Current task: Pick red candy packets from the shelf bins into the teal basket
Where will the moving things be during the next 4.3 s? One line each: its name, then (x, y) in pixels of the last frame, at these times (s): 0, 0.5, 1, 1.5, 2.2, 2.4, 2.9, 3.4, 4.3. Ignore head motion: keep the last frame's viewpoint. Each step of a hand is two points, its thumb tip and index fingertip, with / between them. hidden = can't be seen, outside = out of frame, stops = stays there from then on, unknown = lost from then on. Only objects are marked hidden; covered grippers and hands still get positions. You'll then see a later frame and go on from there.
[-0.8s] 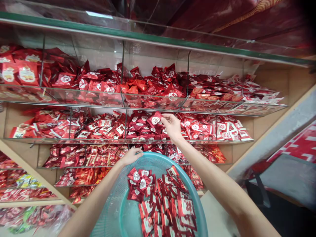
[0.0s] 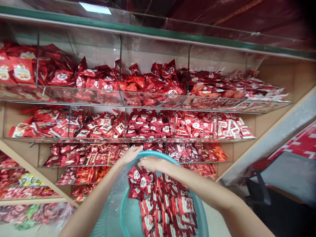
right hand: (146, 169)/(143, 170) (146, 165)/(141, 166) (148, 189)/(143, 182) (149, 190)/(140, 180) (141, 193)/(139, 179) (136, 177)/(137, 170) (142, 137)/(142, 134) (142, 134)/(143, 135) (150, 167)/(146, 166)

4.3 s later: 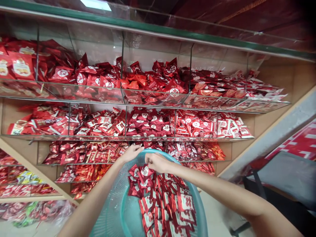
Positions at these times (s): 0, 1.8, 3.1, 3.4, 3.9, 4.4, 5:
dark red candy packet: hidden hidden (158, 115) (159, 122) (147, 170) (144, 167) (145, 168)
right hand: (150, 165)/(146, 164) (141, 167)/(141, 169) (155, 118)/(155, 114) (160, 117)/(160, 119) (149, 163)/(149, 164) (149, 163)/(147, 161) (162, 121)/(162, 120)

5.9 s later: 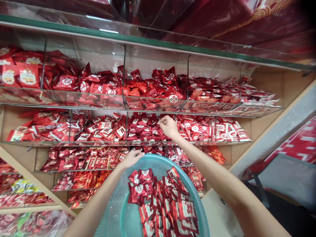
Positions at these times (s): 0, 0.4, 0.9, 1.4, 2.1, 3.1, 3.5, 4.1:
dark red candy packet: (160, 122) (157, 122) (147, 173) (143, 172) stops
dark red candy packet: hidden hidden hidden hidden hidden hidden (154, 130) (151, 140)
right hand: (161, 123)/(160, 123) (163, 127)/(164, 126) (154, 171)/(152, 168) (150, 167)/(146, 169) (149, 162)/(148, 161) (157, 134)/(151, 126) (155, 132)/(152, 130) (159, 135)/(161, 135)

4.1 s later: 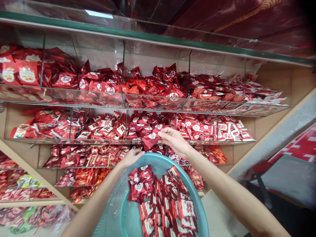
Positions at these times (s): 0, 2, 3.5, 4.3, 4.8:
dark red candy packet: (151, 138) (142, 178) stops
dark red candy packet: hidden hidden (159, 125) (143, 168) (138, 169)
right hand: (159, 134)/(161, 134) (146, 179)/(148, 183) (162, 129)/(158, 122) (145, 174)/(141, 165) (140, 173)/(139, 167)

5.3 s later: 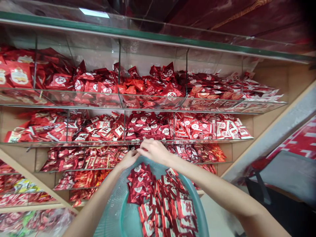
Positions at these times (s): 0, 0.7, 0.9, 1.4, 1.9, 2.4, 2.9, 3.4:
dark red candy packet: hidden (147, 126) (149, 127) (146, 126) (148, 132) (149, 165) (152, 166) (157, 165)
right hand: (139, 150)/(141, 151) (146, 125)/(147, 129) (148, 124)/(149, 126) (154, 123)/(156, 124) (156, 130)/(160, 131) (156, 163)/(158, 161) (160, 165)/(158, 162) (165, 162)/(160, 166)

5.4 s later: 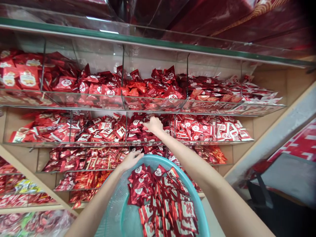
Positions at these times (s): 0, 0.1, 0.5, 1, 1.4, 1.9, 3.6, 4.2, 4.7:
dark red candy packet: (146, 125) (147, 125) (152, 124) (155, 168) (156, 171) (155, 175) (156, 177) stops
right hand: (143, 124)/(148, 121) (144, 124)/(149, 121) (149, 123)/(152, 123) (157, 170)/(154, 167) (159, 172)/(154, 172) (157, 169)/(153, 171) (143, 144)/(143, 142) (152, 123)/(149, 121) (152, 125)/(150, 124)

